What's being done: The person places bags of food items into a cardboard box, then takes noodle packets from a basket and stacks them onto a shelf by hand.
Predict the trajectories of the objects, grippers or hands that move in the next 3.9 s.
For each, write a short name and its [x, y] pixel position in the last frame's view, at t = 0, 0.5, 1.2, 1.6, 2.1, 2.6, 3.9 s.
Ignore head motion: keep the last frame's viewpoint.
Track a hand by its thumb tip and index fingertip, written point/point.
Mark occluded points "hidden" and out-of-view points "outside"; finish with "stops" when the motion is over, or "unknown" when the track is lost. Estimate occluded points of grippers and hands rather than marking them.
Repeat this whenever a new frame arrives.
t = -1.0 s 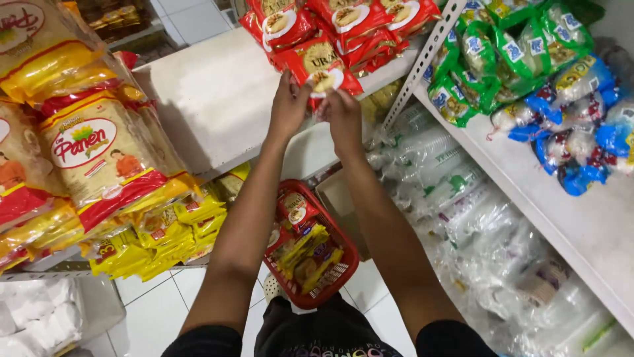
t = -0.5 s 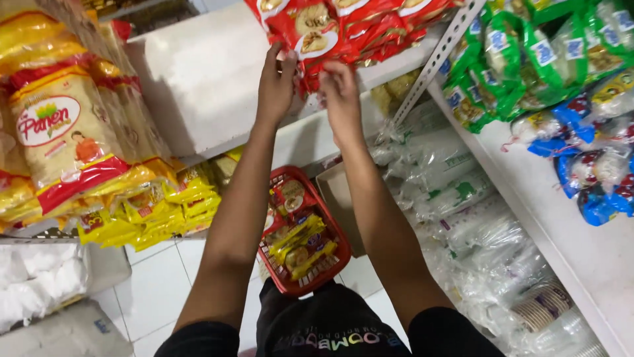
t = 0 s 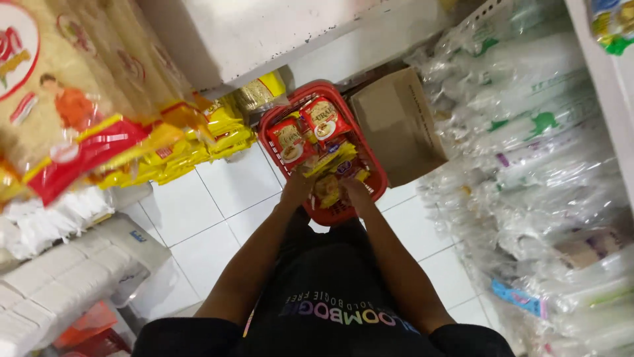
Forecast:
red noodle packet: [323, 118] [323, 118] [332, 158] [400, 14] outside hidden hidden
red noodle packet: [288, 142] [291, 150] hidden hidden [351, 131] hidden [342, 138]
left hand: [317, 175]/[310, 164] [296, 173]/[293, 172] [315, 193]/[294, 161] [404, 50]/outside outside [420, 24]/[422, 15] [344, 153]/[341, 153]
right hand: [343, 178]/[341, 182] [323, 182]/[321, 187] [347, 180]/[346, 170] [448, 61]/[480, 16] outside outside [368, 196]/[366, 194]

